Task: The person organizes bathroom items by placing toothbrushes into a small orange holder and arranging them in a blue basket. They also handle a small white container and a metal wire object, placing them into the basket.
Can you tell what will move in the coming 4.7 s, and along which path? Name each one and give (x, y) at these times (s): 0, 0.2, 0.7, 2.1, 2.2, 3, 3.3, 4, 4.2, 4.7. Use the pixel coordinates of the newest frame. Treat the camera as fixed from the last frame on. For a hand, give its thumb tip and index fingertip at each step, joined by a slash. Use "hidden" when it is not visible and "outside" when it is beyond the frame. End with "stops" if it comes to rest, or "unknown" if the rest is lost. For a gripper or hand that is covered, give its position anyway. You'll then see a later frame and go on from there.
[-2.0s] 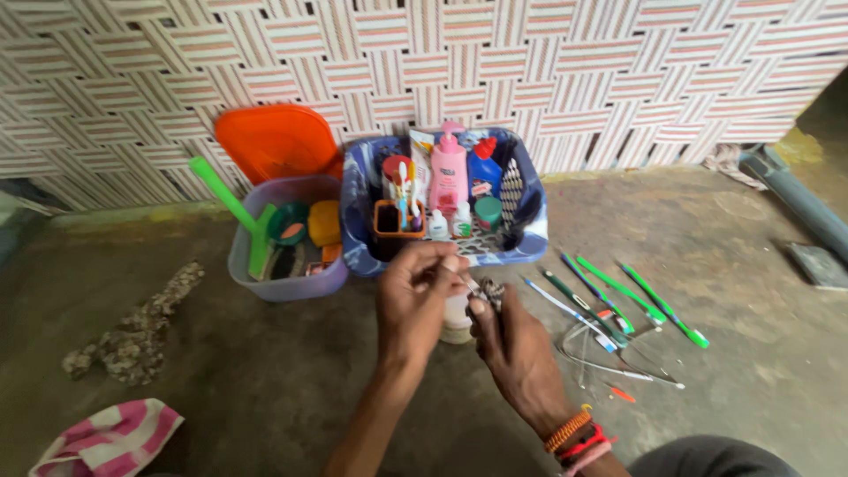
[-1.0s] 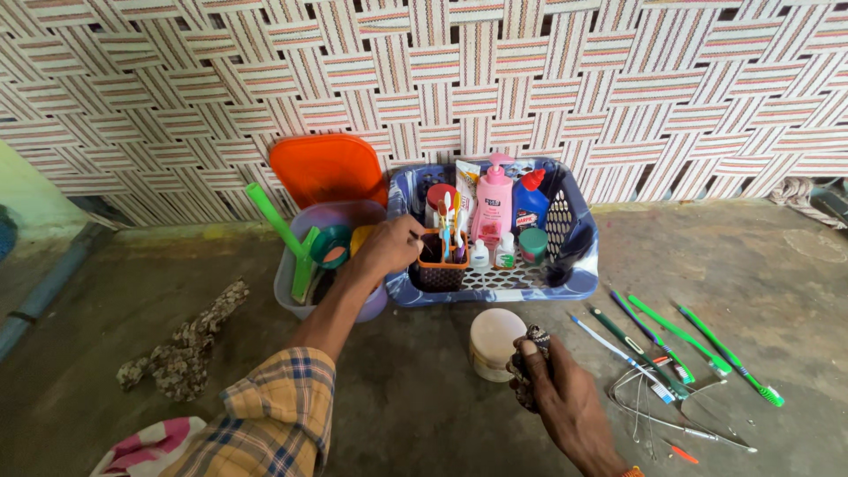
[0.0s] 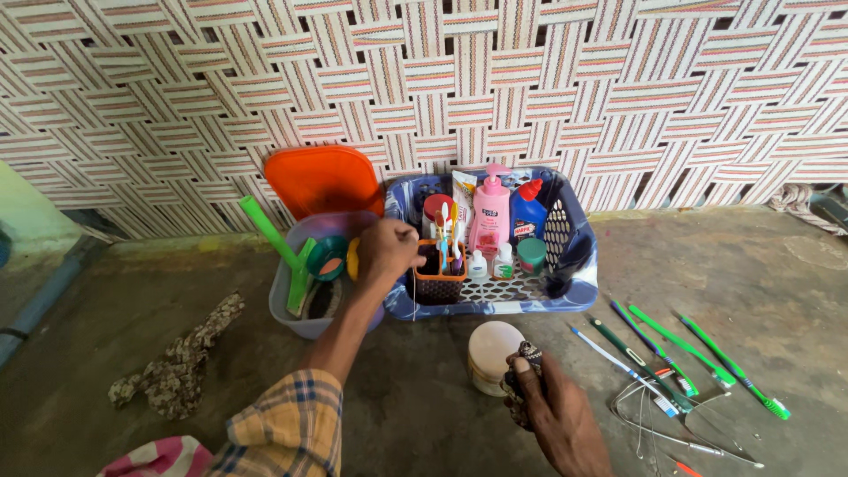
dark patterned wiping cloth: (522, 379) (521, 377) (622, 329) (678, 333) (674, 345) (625, 300) (584, 338) (602, 327) stops
plain metal tongue cleaner: (413, 281) (413, 286) (439, 316) stops
orange-tipped metal tongue cleaner: (652, 431) (652, 431) (652, 431) (652, 431) (673, 401) (597, 346) (577, 362) (587, 348) (588, 362) (578, 348)
left hand: (414, 232)/(418, 236) (410, 250)/(409, 255) (588, 333)/(580, 324) (575, 371)/(569, 362) (580, 349)/(572, 332) (543, 346)/(554, 356) (554, 356)/(559, 364) (554, 330)/(561, 358) (568, 339)/(561, 363) (552, 339)/(550, 363)
right hand: (516, 359)/(514, 367) (516, 359)/(513, 373) (607, 341)/(613, 337) (667, 341)/(679, 354) (668, 328)/(655, 347) (605, 322)/(596, 303) (589, 331)/(594, 339) (607, 316)/(597, 350) (590, 325)/(582, 349) (612, 302)/(594, 340)

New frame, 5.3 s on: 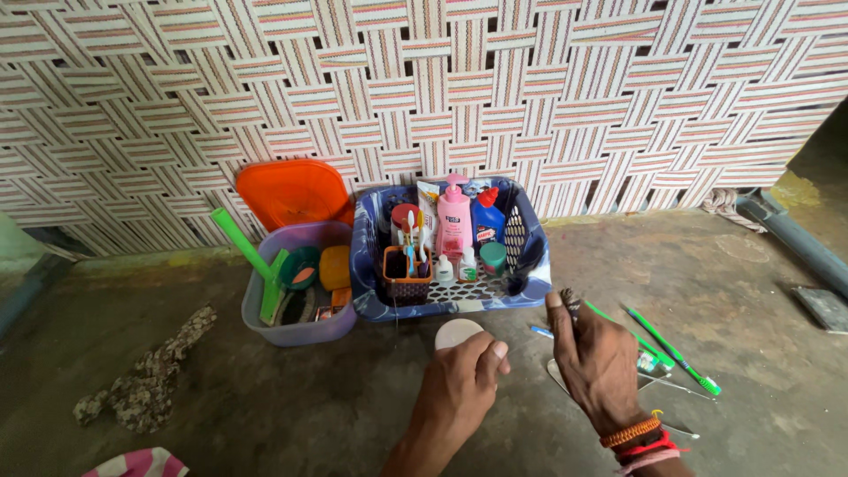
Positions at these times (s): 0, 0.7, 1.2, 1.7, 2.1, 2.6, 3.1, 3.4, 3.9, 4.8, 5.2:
dark patterned wiping cloth: (567, 305) (555, 315) (538, 331) (583, 311) (594, 321) (594, 304) (555, 375) (557, 330) (527, 359) (548, 353) (542, 357)
orange-tipped metal tongue cleaner: (530, 342) (535, 335) (519, 335) (489, 341) (374, 267) (386, 295) (381, 307) stops
plain steel tongue cleaner: (555, 374) (555, 374) (555, 374) (555, 374) (555, 374) (555, 374) (556, 378) (560, 379) (523, 362) (529, 358) (517, 346)
left hand: (501, 342)/(497, 365) (515, 336)/(510, 352) (499, 322)/(506, 337) (466, 355)/(476, 366) (352, 284)/(363, 289) (386, 304)/(377, 290) (493, 355)/(491, 346) (502, 368)/(500, 364) (517, 353)/(516, 367) (506, 380)/(503, 390) (526, 349)/(517, 339)
right hand: (555, 302)/(566, 332) (552, 299)/(552, 343) (536, 312)/(530, 358) (601, 281)/(574, 325) (620, 283)/(586, 325) (581, 303)/(588, 309) (557, 378)/(571, 383) (552, 348)/(569, 342) (532, 325)/(510, 327) (559, 310)/(520, 314) (552, 314)/(525, 326)

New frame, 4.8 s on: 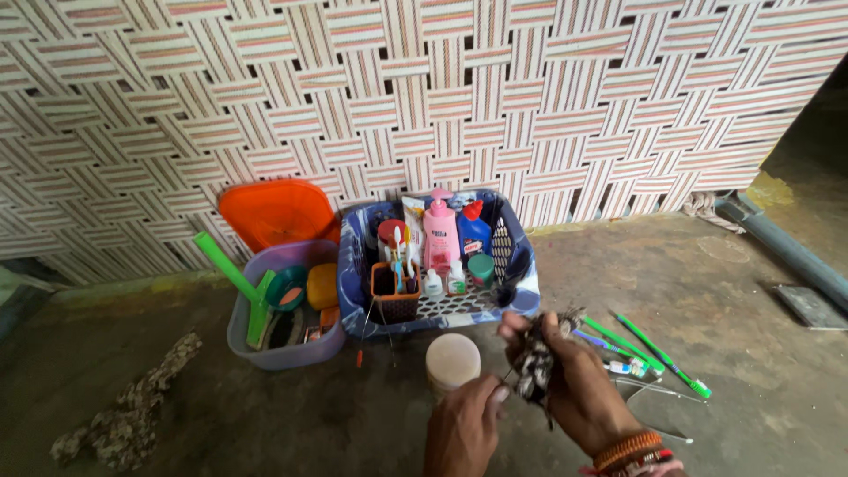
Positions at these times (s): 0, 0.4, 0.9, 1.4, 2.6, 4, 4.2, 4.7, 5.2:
dark patterned wiping cloth: (538, 360) (533, 365) (521, 356) (530, 365) (535, 342) (587, 325) (584, 348) (544, 370) (551, 343)
plain steel tongue cleaner: (514, 370) (506, 358) (504, 331) (520, 336) (507, 324) (547, 352) (544, 361) (543, 339) (539, 345)
left hand: (498, 390)/(495, 399) (515, 358)/(505, 348) (508, 330)/(500, 332) (512, 352)/(514, 340) (493, 331)/(490, 320) (520, 349)/(517, 369) (519, 350)/(528, 378) (534, 308)/(531, 337) (525, 334)/(530, 355)
right hand: (547, 316)/(509, 322) (540, 321)/(514, 334) (529, 332)/(509, 338) (535, 321)/(512, 335) (544, 312)/(518, 331) (593, 293)/(571, 327) (610, 298)/(585, 315) (560, 311)/(536, 349) (562, 307)/(551, 362)

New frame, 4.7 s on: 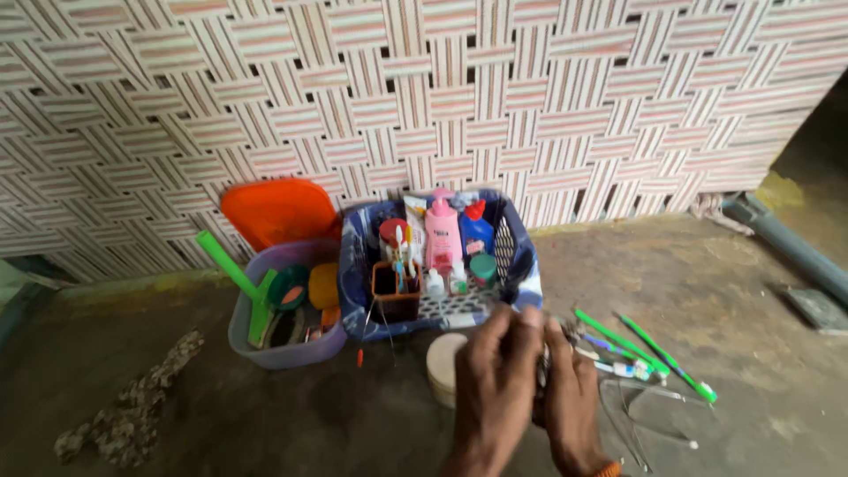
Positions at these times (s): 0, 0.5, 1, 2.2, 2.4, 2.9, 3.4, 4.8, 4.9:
dark patterned wiping cloth: (545, 378) (551, 351) (550, 360) (580, 346) (558, 349) (547, 363) (615, 353) (572, 351) (574, 334)
plain steel tongue cleaner: (542, 347) (538, 353) (521, 385) (392, 312) (367, 290) (381, 334) stops
U-shaped metal tongue cleaner: (616, 408) (616, 408) (616, 408) (616, 408) (616, 408) (616, 408) (616, 408) (552, 362) (519, 325)
left hand: (533, 316)/(531, 344) (525, 342)/(530, 363) (524, 375)/(523, 371) (389, 330)/(396, 328) (362, 316)/(367, 314) (371, 342)/(365, 334) (490, 358)/(487, 342) (468, 355)/(478, 366) (469, 356)/(479, 367)
right hand: (560, 318)/(536, 357) (562, 315)/(551, 370) (566, 317)/(541, 353) (596, 296)/(567, 327) (570, 303)/(543, 337) (552, 313)/(536, 346) (601, 361)/(612, 368) (547, 345)/(554, 350) (553, 329)/(560, 327)

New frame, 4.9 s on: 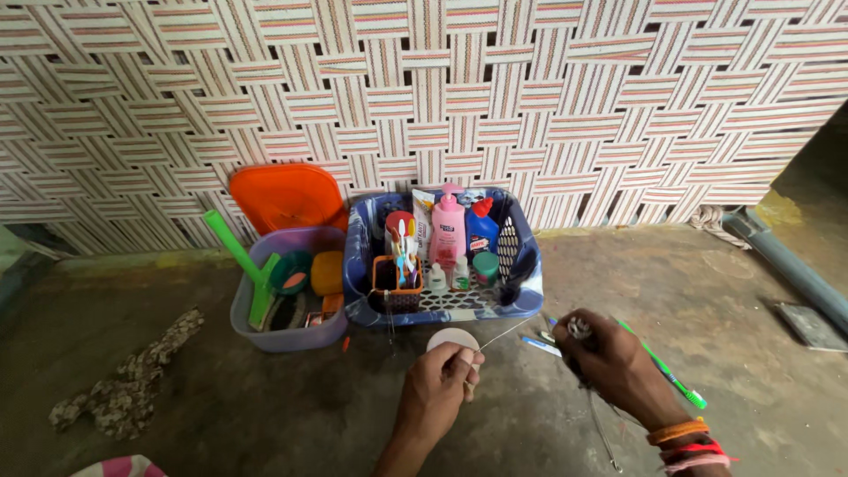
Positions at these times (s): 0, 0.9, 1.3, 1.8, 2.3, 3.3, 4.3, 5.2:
dark patterned wiping cloth: (576, 338) (537, 363) (569, 334) (550, 361) (548, 323) (456, 298) (474, 289) (473, 286)
U-shaped metal tongue cleaner: (523, 325) (518, 360) (511, 341) (528, 362) (531, 307) (414, 297) (427, 320) (439, 308)
left hand: (471, 353)/(479, 364) (501, 361)/(495, 368) (468, 356)/(467, 362) (511, 359)/(516, 374) (520, 294)/(513, 307) (405, 295)/(419, 314) (411, 338)/(411, 333) (435, 313)/(435, 320)
right hand: (556, 331)/(562, 330) (520, 358)/(525, 345) (541, 316)/(553, 342) (546, 317)/(537, 353) (548, 282)/(545, 329) (436, 253)/(440, 322) (451, 296)/(453, 270) (434, 266)/(474, 319)

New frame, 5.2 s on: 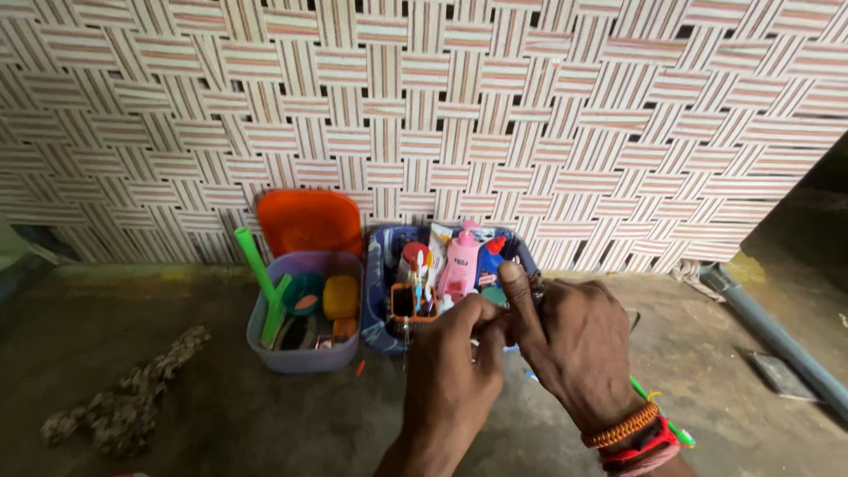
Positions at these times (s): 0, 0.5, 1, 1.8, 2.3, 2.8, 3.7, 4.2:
dark patterned wiping cloth: (534, 294) (561, 296) (559, 316) (542, 334) (557, 325) (612, 357) (584, 358) (594, 348)
U-shaped metal tongue cleaner: (511, 311) (511, 304) (530, 321) (520, 332) (508, 305) (398, 268) (416, 300) (416, 300)
left hand: (501, 317)/(498, 323) (468, 325)/(469, 315) (514, 319)/(509, 331) (502, 330)/(506, 348) (446, 341)/(453, 338) (368, 294)/(368, 292) (562, 333)/(543, 290) (587, 359)/(566, 327)
right hand: (503, 275)/(531, 323) (541, 297)/(530, 272) (552, 273)/(556, 328) (536, 284)/(535, 353) (581, 271)/(565, 323) (642, 300)/(611, 344) (623, 316)/(588, 317) (644, 327)/(592, 313)

